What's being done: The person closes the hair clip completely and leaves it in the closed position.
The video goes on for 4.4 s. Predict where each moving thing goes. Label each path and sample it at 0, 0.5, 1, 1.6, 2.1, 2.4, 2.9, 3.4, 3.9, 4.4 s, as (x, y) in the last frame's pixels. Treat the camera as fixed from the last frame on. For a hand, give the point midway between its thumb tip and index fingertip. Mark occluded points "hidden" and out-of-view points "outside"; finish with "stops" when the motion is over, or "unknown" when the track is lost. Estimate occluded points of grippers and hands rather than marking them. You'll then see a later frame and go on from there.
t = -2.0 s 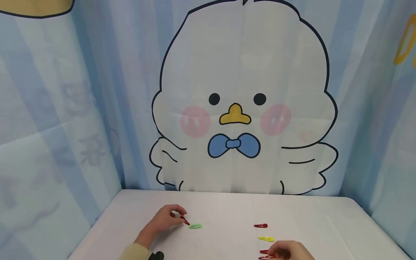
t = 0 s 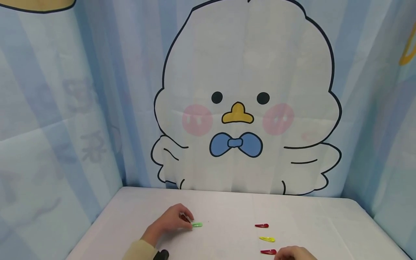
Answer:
green snap hair clip: (196, 225) (197, 226) (198, 216) (203, 212) (212, 215) (217, 216) (225, 218) (228, 221) stops
left hand: (193, 222) (193, 224) (194, 217) (200, 210) (209, 211) (213, 212) (221, 214) (224, 216) (226, 220) (224, 220)

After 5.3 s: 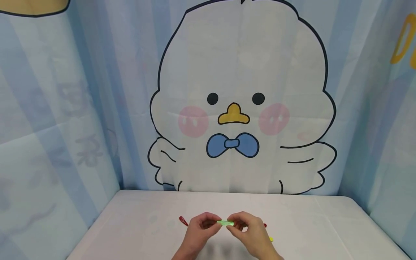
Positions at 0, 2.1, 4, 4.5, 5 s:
red snap hair clip: (183, 221) (183, 221) (189, 217) (203, 219) (214, 224)
left hand: (222, 220) (180, 210) (189, 215) (203, 218) (212, 221)

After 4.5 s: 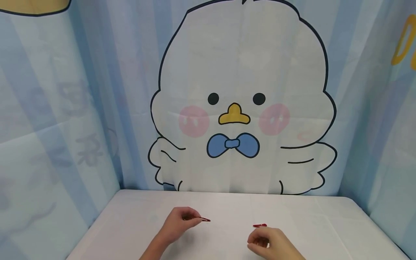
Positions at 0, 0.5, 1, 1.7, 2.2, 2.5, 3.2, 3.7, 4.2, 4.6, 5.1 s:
red snap hair clip: (203, 219) (215, 224) (223, 231) (222, 235) (222, 237) (222, 238) (222, 232) (222, 230) stops
left hand: (203, 218) (213, 221) (221, 228) (220, 231) (219, 233) (220, 234) (219, 229) stops
right hand: (250, 244) (234, 230) (227, 231) (227, 235) (227, 237) (228, 238) (227, 231) stops

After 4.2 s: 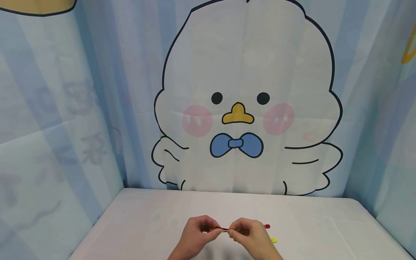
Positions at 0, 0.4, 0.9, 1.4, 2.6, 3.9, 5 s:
red snap hair clip: (224, 230) (224, 230) (225, 229) (224, 223) (225, 225) (221, 243) (220, 228)
left hand: (222, 226) (222, 227) (222, 227) (220, 222) (225, 229) (220, 226) (215, 219)
right hand: (229, 229) (229, 228) (229, 229) (228, 222) (228, 223) (225, 240) (224, 228)

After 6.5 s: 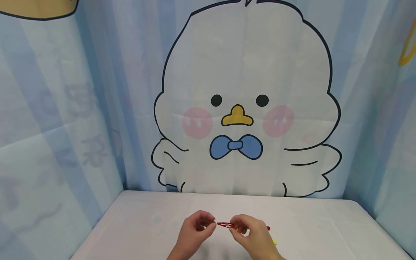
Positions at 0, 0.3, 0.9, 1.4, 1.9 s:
red snap hair clip: (226, 225) (233, 223) (257, 227) (266, 229) hidden
left hand: (217, 219) (213, 219) (200, 220) (193, 221) unknown
right hand: (231, 226) (238, 224) (261, 227) (271, 230) unknown

